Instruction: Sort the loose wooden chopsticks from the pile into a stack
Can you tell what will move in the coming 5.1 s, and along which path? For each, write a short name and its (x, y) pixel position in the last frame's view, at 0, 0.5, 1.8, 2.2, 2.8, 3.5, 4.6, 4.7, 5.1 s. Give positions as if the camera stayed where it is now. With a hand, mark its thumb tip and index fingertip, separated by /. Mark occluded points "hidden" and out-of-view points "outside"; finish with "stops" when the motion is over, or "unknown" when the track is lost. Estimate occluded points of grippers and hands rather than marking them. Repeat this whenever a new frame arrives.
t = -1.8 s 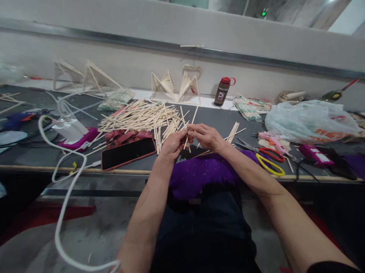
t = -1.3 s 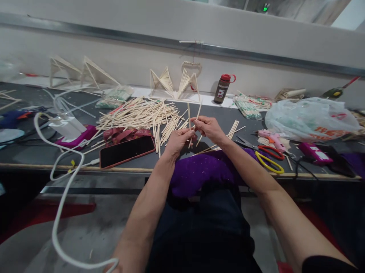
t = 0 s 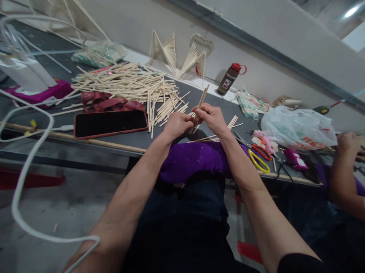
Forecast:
wooden chopstick: (198, 110) (198, 109) (192, 104) (187, 115) (189, 108) (200, 119) (188, 109) (189, 111) (165, 100)
wooden chopstick: (200, 108) (201, 107) (202, 121) (206, 140) (206, 140) hidden hidden hidden hidden
left hand: (192, 125)/(193, 129) (191, 125)/(194, 129) (194, 119)/(195, 123) (191, 116)/(195, 118) (192, 116)/(193, 119) (201, 138)/(203, 139) (191, 130)/(195, 131) (191, 129)/(195, 130) (170, 98)/(170, 99)
right hand: (195, 110)/(193, 115) (196, 110)/(193, 114) (212, 120)/(212, 113) unknown

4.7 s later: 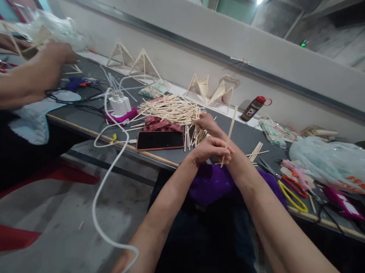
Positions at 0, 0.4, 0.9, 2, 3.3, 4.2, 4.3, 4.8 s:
wooden chopstick: (229, 136) (206, 126) (205, 127) (210, 123) (215, 122) (216, 123) (215, 123) (212, 125)
wooden chopstick: hidden hidden (221, 128) (246, 130) (237, 156) (232, 155) stops
left hand: (232, 152)/(232, 153) (212, 124)/(210, 124) (213, 125)/(210, 126) (219, 130)/(216, 130) (222, 131)/(219, 132) (223, 132)/(219, 132) (222, 131)/(219, 131) (221, 129)/(217, 130)
right hand: (195, 122)/(195, 122) (221, 119)/(223, 123) (221, 121)/(218, 125) (245, 122)/(246, 125) (253, 156)/(248, 155) (271, 154)/(268, 154) (274, 156)/(270, 157) (233, 140)/(234, 144)

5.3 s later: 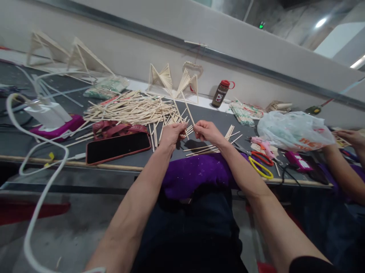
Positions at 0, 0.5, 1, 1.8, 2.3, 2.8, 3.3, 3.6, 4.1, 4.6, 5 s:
wooden chopstick: (180, 116) (185, 116) (180, 116) (180, 114) (179, 115) (192, 120) (198, 122) (198, 124) (199, 123) (206, 146) (207, 132)
wooden chopstick: (189, 114) (187, 116) (182, 115) (183, 114) (182, 115) (194, 120) (201, 122) (200, 124) (201, 124) (208, 147) (209, 131)
left hand: (190, 123)/(187, 127) (194, 121)/(191, 124) (189, 121)/(187, 125) (189, 120)/(189, 120) (188, 120)/(188, 120) (196, 130)/(196, 133) (199, 134)/(198, 138) (197, 135)/(198, 137) (199, 134)/(195, 141) (199, 148)/(198, 150) (197, 139)/(197, 142)
right hand: (193, 127)/(196, 132) (191, 129)/(194, 135) (191, 133)/(190, 136) (196, 130)/(195, 132) (193, 131)/(194, 133) (198, 125)/(196, 127) (201, 122)/(197, 123) (200, 122)/(197, 125) (201, 122)/(198, 125) (224, 113)/(221, 115) (201, 138)/(199, 140)

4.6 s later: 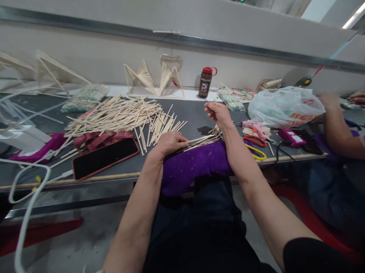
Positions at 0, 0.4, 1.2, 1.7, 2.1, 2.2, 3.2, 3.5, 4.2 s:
wooden chopstick: (195, 140) (193, 127) (169, 111) (171, 112) (172, 112) (173, 113) (175, 125) (142, 115) (143, 107)
wooden chopstick: (197, 141) (195, 125) hidden hidden hidden hidden hidden hidden hidden
left hand: (188, 144)/(189, 146) (183, 135)/(185, 138) (170, 122)/(171, 121) stops
right hand: (208, 103)/(206, 106) (189, 133)/(189, 136) (186, 127)/(181, 128) (237, 105)/(235, 107) unknown

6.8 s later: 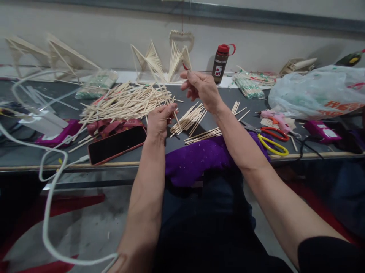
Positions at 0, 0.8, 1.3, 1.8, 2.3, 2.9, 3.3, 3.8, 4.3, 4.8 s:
wooden chopstick: (172, 111) (160, 102) (158, 100) (160, 101) (161, 102) (162, 103) (177, 102) (172, 95) (173, 99) (174, 99)
wooden chopstick: (187, 73) (163, 104) (160, 100) (161, 101) (164, 102) (165, 102) (179, 101) (174, 94) (176, 97) (174, 99)
left hand: (175, 105)/(174, 110) (171, 105)/(170, 110) (171, 106)/(171, 111) (172, 105)/(171, 112) (171, 102)/(172, 106) (176, 108)/(176, 112) (183, 112)/(185, 118) (174, 113)/(178, 117) (177, 112)/(180, 117) (175, 111)/(177, 115)
right hand: (183, 75)/(179, 83) (178, 122)/(181, 125) (175, 120)/(177, 121) (179, 117)/(180, 121) (179, 114)/(182, 117) (180, 108)/(188, 113) (181, 106)/(179, 103) (172, 102)/(172, 106) (175, 107)/(173, 109) (171, 108)/(172, 112)

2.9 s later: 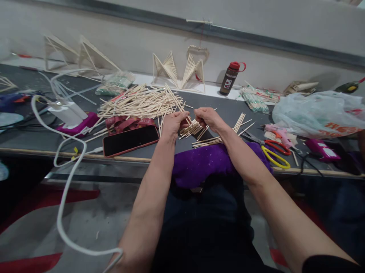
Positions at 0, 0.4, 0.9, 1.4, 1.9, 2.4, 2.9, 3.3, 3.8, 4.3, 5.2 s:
wooden chopstick: (178, 107) (191, 107) (187, 100) (188, 104) (188, 104) (190, 107) (191, 105) (186, 112) (193, 110) (198, 115) (200, 116)
wooden chopstick: (181, 106) (194, 107) (190, 100) (191, 103) (189, 104) (190, 107) (191, 106) (188, 112) (195, 110) (199, 116) (203, 116)
left hand: (189, 112)/(189, 116) (196, 117)/(196, 123) (187, 117)/(189, 121) (189, 116)/(191, 121) (187, 115)/(188, 119) (188, 116)/(188, 119) (188, 116)/(188, 119) (192, 117)/(193, 122) (197, 123)/(198, 125) (200, 128)/(201, 128) (204, 126)/(204, 126)
right hand: (194, 113)/(200, 118) (195, 111)/(193, 108) (187, 107)/(186, 110) (188, 111)/(187, 113) (185, 111)/(186, 115) (185, 113)/(186, 116) (186, 113)/(186, 116) (194, 107)/(192, 107) (192, 109)/(192, 111) (198, 116)/(198, 118) (202, 118)/(200, 119)

